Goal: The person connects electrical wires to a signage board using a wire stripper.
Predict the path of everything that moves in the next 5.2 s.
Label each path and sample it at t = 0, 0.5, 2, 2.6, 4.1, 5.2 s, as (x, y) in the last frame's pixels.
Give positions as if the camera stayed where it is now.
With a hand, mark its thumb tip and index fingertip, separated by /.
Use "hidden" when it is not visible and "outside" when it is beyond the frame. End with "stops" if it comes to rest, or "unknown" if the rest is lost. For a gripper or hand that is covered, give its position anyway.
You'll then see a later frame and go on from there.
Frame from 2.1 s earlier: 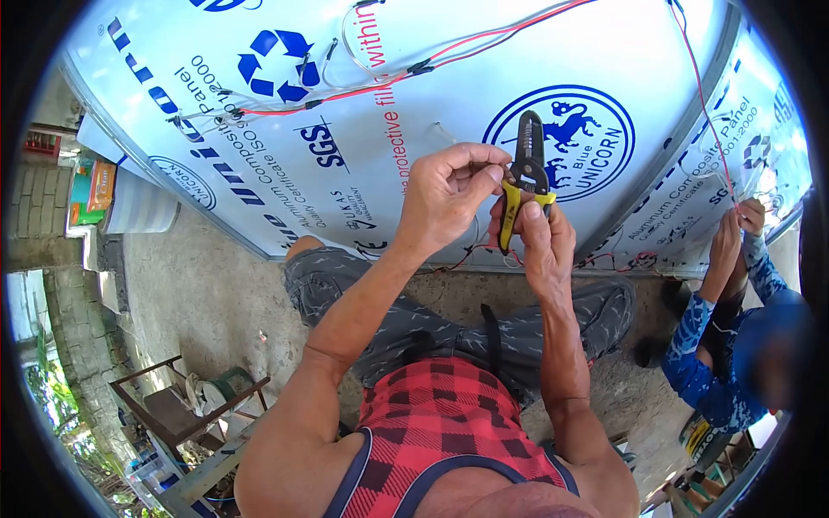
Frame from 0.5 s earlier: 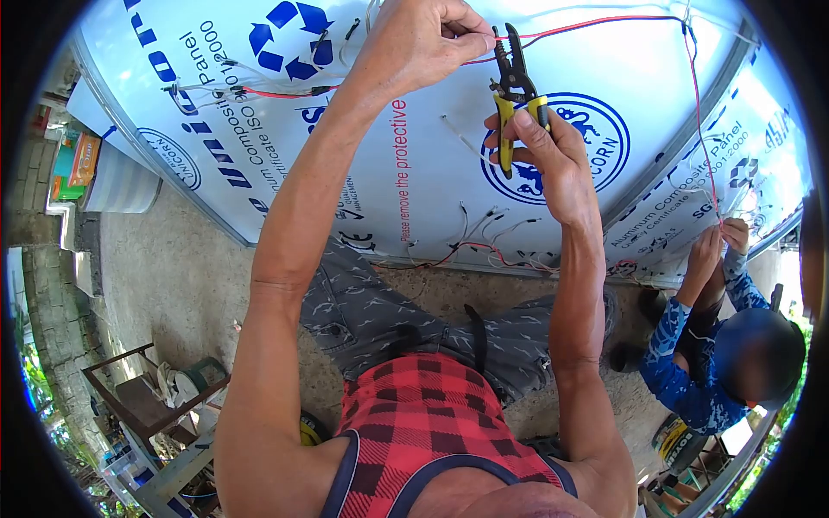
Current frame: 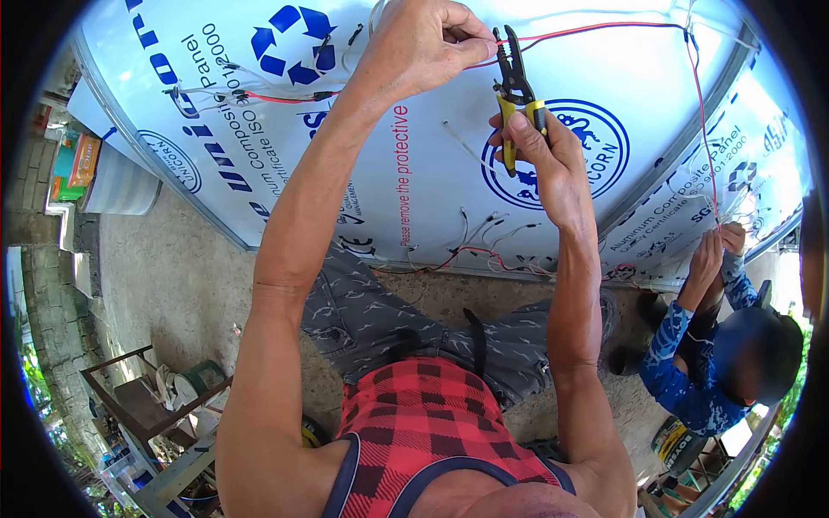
left hand: (494, 45)/(483, 41) (495, 42)/(482, 39) (496, 36)/(488, 37) (495, 38)/(493, 39) (483, 61)/(485, 52) (481, 52)/(472, 52)
right hand: (517, 114)/(502, 132) (506, 109)/(508, 137) (515, 105)/(497, 131) (531, 108)/(513, 142) (515, 133)/(494, 130) (498, 121)/(504, 145)

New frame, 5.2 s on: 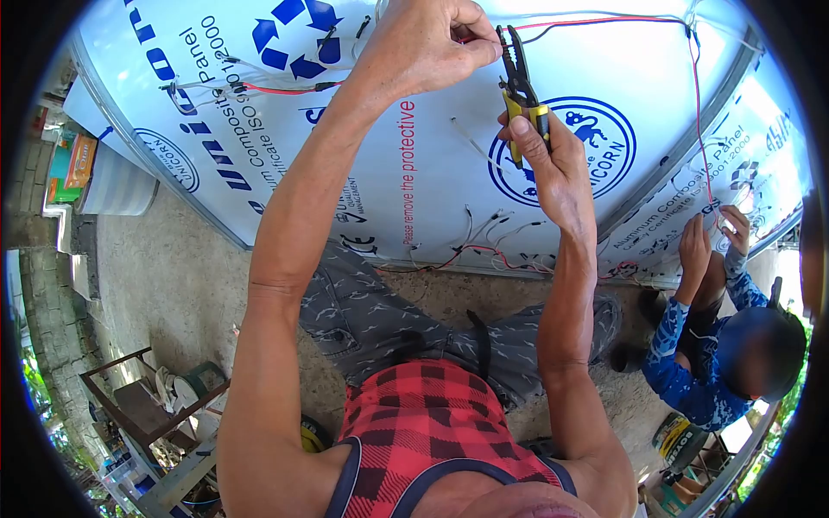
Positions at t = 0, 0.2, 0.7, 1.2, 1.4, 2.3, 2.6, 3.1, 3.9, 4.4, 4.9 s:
yellow-handled wire stripper: (521, 96) (521, 95) (523, 92) (524, 87) (522, 88) (477, 260) (463, 301) (459, 293) stops
red and black wire: (499, 39) (499, 38) (505, 38) (509, 35) (510, 38) (459, 68) (300, 92) (478, 66) (505, 73) (508, 64) (512, 65)
short white wire lead: (471, 141) (471, 141) (471, 141) (471, 141) (471, 141) (471, 141) (471, 141) (471, 141) (472, 124) (477, 112) (481, 105)
left hand: (495, 46)/(485, 46) (494, 47)/(485, 45) (498, 44)/(484, 49) (503, 39)/(500, 44) (505, 40)/(503, 43) (499, 50)/(507, 48) (505, 47)/(498, 37) (502, 52)/(498, 46) (503, 74)/(497, 61) (505, 68)/(496, 62) (507, 68)/(495, 60)
right hand: (513, 118)/(516, 142) (513, 117)/(516, 142) (508, 111)/(522, 138) (521, 108)/(505, 131) (532, 111)/(503, 132) (487, 282)/(483, 272) (461, 309)/(466, 307) (488, 198)/(466, 200) (496, 93)/(479, 94) (496, 92)/(484, 90) (531, 72)/(518, 69)

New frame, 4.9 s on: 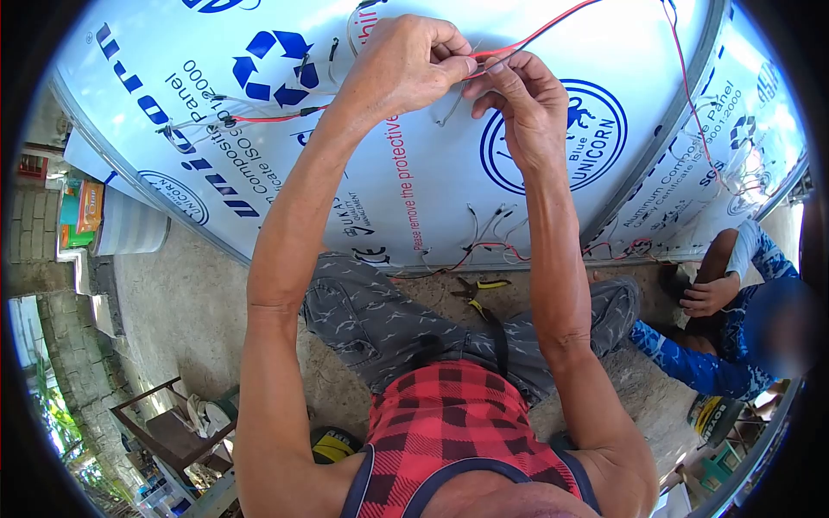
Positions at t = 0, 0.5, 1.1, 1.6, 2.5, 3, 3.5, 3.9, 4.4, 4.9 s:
left hand: (475, 64)/(463, 59) (467, 62)/(460, 59) (468, 60)/(463, 62) (476, 68)/(469, 65) (479, 66)/(478, 69) (479, 68)/(480, 71) (479, 58)/(478, 60) (470, 53)/(472, 58) stops
right hand: (497, 64)/(486, 63) (498, 69)/(498, 56) (509, 43)/(514, 26) (512, 43)/(504, 29) (501, 54)/(500, 45) (501, 62)/(494, 50) (498, 63)/(491, 51) (497, 59)/(486, 49) (496, 51)/(492, 43) (500, 55)/(490, 44)

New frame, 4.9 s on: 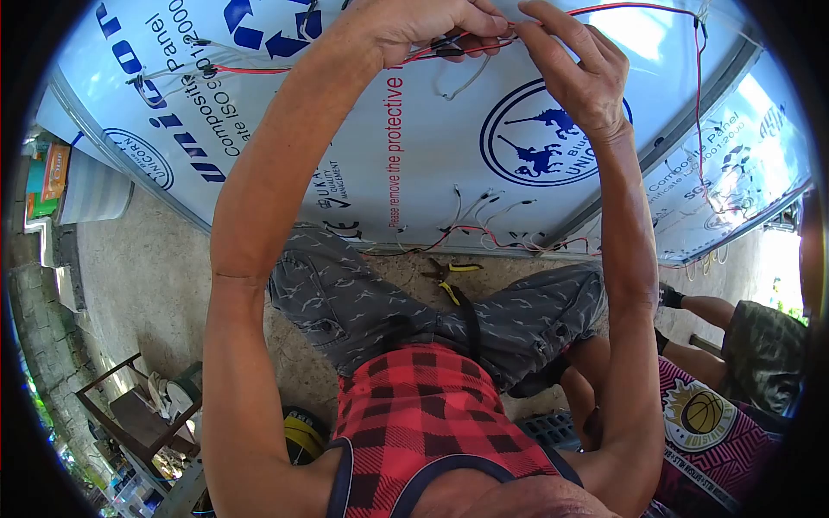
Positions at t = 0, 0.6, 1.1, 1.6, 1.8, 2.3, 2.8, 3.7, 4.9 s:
red and black wire: (510, 32) (512, 32) (511, 31) (517, 28) (514, 29) (514, 25) (518, 28) (529, 38) (521, 27)
left hand: (503, 24)/(501, 30) (506, 24)/(505, 31) (503, 25)/(503, 34) (511, 27)/(507, 35) (508, 27)/(505, 39) (503, 23)/(505, 29) (507, 23)/(509, 20) (524, 40)/(519, 31) (511, 23)/(507, 30)
right hand: (534, 39)/(530, 25) (534, 36)/(532, 28) (534, 38)/(529, 29) (540, 29)/(546, 11) (541, 31)/(534, 21) (540, 29)/(535, 20) (540, 27)/(536, 19) (548, 31)/(546, 27) (537, 27)/outside

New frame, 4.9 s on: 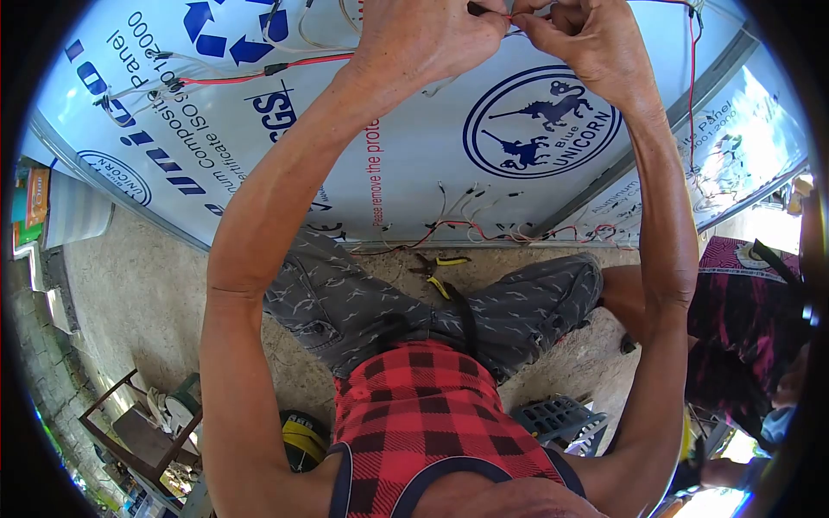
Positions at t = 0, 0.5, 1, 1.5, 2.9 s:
right hand: (527, 18)/outside (536, 24)/outside (525, 22)/(522, 6) (524, 14)/(523, 7) (530, 26)/(503, 5)

